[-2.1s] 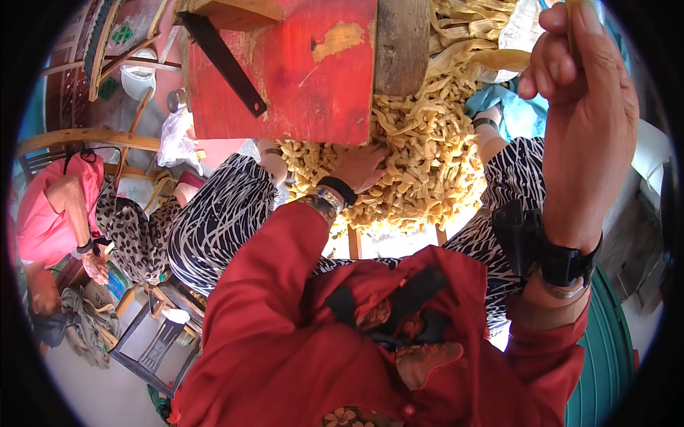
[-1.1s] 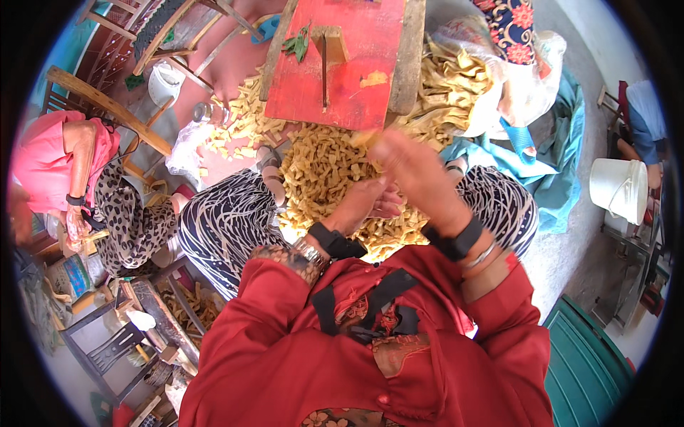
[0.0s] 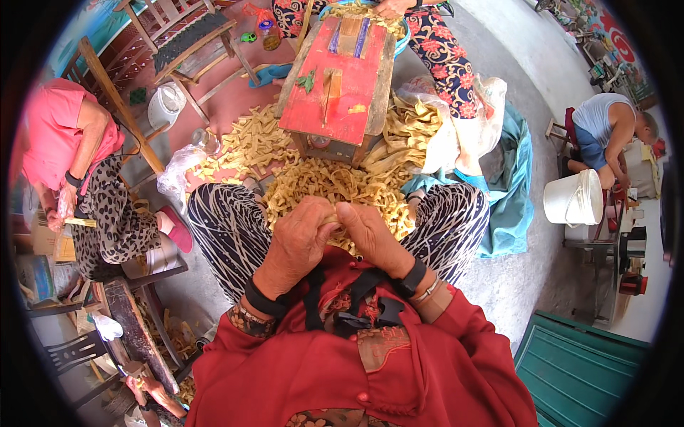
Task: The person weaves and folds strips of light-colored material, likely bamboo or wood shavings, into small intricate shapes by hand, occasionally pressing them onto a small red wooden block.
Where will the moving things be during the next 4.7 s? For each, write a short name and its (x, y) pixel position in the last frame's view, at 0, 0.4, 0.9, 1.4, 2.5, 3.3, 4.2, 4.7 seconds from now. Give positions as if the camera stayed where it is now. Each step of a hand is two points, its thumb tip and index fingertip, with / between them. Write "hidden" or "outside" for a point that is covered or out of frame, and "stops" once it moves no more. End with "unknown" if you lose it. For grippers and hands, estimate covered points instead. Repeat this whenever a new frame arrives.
long pale yellow tofu skin strip: (332, 220) (334, 214) (349, 212) (351, 225) (342, 210) (323, 189) (320, 183) (329, 207)
left hand: (332, 223)/(330, 212) (327, 214)/(329, 214) (340, 212)/(348, 191) (342, 201)/(344, 188) (287, 176)/(323, 177) (301, 171)/(302, 173) (318, 185)/(319, 196) (320, 197)/(329, 208)
right hand: (340, 208)/(334, 223) (332, 220)/(335, 208) (353, 201)/(340, 209) (351, 201)/(339, 214) (372, 215)/(383, 227) (348, 197)/(355, 214) (330, 187)/(333, 184) (333, 195)/(325, 210)

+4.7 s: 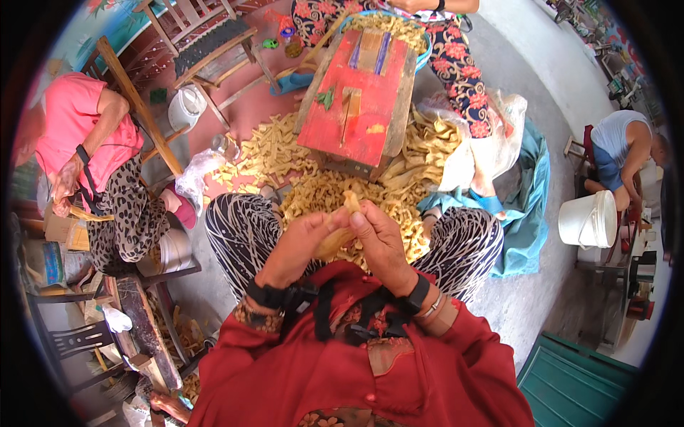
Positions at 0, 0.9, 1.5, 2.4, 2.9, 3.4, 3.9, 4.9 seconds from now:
long pale yellow tofu skin strip: (342, 230) (345, 241) (356, 230) (358, 228) (344, 228) (348, 145) (362, 167) (327, 234)
left hand: (334, 218)/(342, 229) (340, 228)/(351, 212) (346, 219)/(354, 202) (307, 202)/(344, 212) (339, 212)/(340, 216) (322, 133)/(324, 137) (329, 168)/(323, 173) (328, 251)/(326, 266)
right hand: (346, 219)/(337, 232) (358, 232)/(353, 241) (362, 216)/(358, 219) (396, 234)/(397, 240) (359, 237)/(358, 242) (372, 148)/(388, 158) (372, 172)/(382, 177) (334, 221)/(331, 227)

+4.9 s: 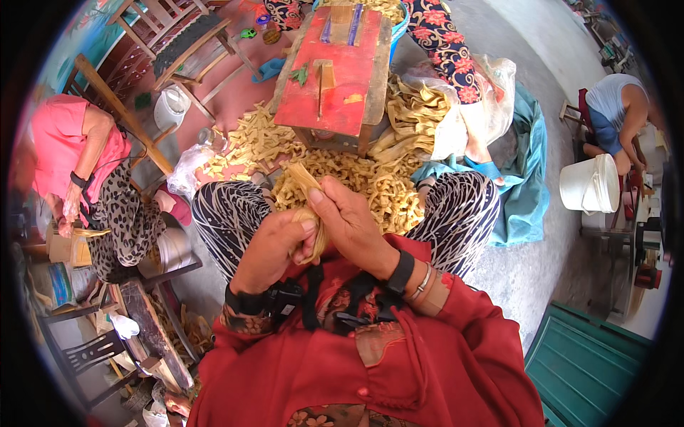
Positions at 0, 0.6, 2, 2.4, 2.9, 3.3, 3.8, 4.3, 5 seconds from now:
long pale yellow tofu skin strip: (308, 208) (309, 239) (347, 199) (333, 195) (330, 90) (324, 172) (298, 236) (293, 196) (305, 235)
left hand: (310, 226)/(309, 243) (295, 228)/(310, 206) (322, 189)/(341, 194) (301, 176)/(306, 180) (306, 90)/(306, 97) (315, 174)/(310, 182) (315, 193)/(323, 194) (302, 220)/(300, 216) (291, 226)/(306, 207)
right hand: (313, 194)/(312, 201) (321, 228)/(324, 227) (374, 205)/(376, 206) (351, 200)/(361, 211) (348, 92)/(365, 100) (334, 173)/(340, 175) (307, 242)/(309, 247) (306, 201)/(311, 214) (315, 224)/(317, 224)

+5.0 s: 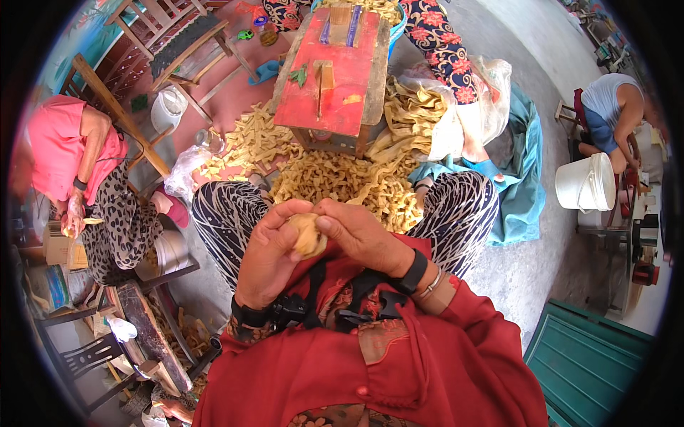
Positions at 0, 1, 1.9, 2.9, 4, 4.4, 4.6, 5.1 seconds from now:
long pale yellow tofu skin strip: (307, 235) (335, 218) (318, 209) (346, 150) (308, 188) (311, 228) (322, 231) (332, 226)
left hand: (294, 226)/(308, 207) (291, 199)/(325, 197) (302, 194)/(304, 194) (302, 158)/(296, 161) (307, 217)/(307, 209) (307, 227)/(307, 215) (311, 228)/(317, 206) (332, 217)/(335, 188)
right hand: (317, 224)/(318, 224) (358, 221)/(375, 228) (338, 214)/(350, 224) (355, 162)/(362, 167) (318, 196)/(319, 206) (318, 221)/(322, 224) (331, 219)/(334, 221) (338, 207)/(334, 208)

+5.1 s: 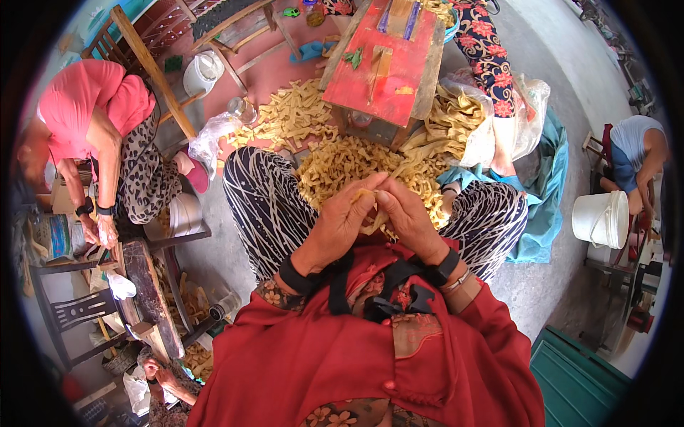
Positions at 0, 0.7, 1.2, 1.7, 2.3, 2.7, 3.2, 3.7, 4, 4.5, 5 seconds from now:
long pale yellow tofu skin strip: (371, 211) (380, 201) (369, 201) (376, 114) (379, 121) (332, 177) (370, 163) (373, 156) (367, 189) (369, 201) (380, 192)
left hand: (374, 201)/(379, 174) (341, 170)/(374, 181) (369, 189)/(368, 193) (350, 96)/(348, 103) (342, 133)/(334, 141) (366, 184)/(370, 195) (356, 179)/(360, 183) (362, 177)/(365, 179) (364, 188)/(364, 182) (367, 181)/(374, 178) (375, 188)/(387, 176)
right hand: (381, 193)/(374, 194) (416, 200)/(410, 207) (381, 205)/(381, 213) (403, 119)/(413, 135) (394, 130)/(390, 138) (358, 183)/(357, 195) (377, 179)/(364, 189) (379, 162)/(375, 171) (374, 175)/(367, 194) (378, 190)/(373, 191) (392, 186)/(389, 191)

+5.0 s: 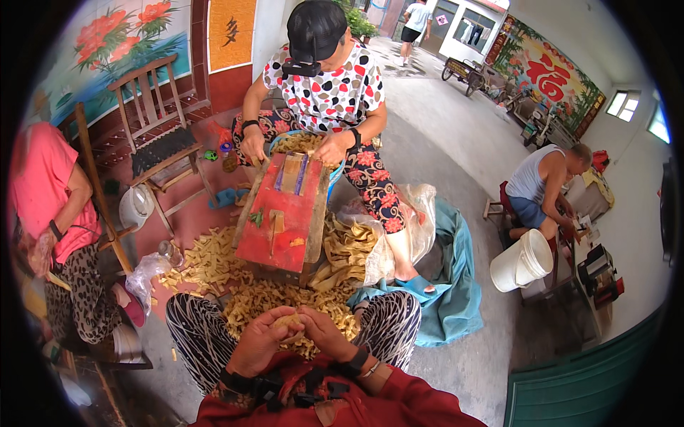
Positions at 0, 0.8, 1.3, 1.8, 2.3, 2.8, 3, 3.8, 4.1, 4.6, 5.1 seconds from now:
long pale yellow tofu skin strip: (289, 323) (303, 337) (306, 330) (298, 330) (290, 323) (289, 322) (292, 319) (279, 263) (280, 233) (286, 281) (276, 326)
left hand: (282, 321)/(291, 311) (288, 318)/(313, 324) (274, 314)/(298, 326) (278, 311)/(291, 321) (267, 304)/(290, 316) (265, 311)/(265, 311) (273, 311)/(273, 315) (262, 256)/(266, 258) (263, 228)/(264, 230) (269, 288)/(267, 298) (277, 306)/(291, 315)
right hand: (297, 318)/(297, 322) (314, 316)/(307, 312) (328, 323)/(325, 328) (302, 331)/(302, 330) (305, 332)/(306, 327) (315, 330)/(319, 331) (314, 327)/(314, 327) (299, 267)/(309, 274) (296, 236)/(305, 241) (292, 287)/(299, 289) (270, 339)/(273, 349)

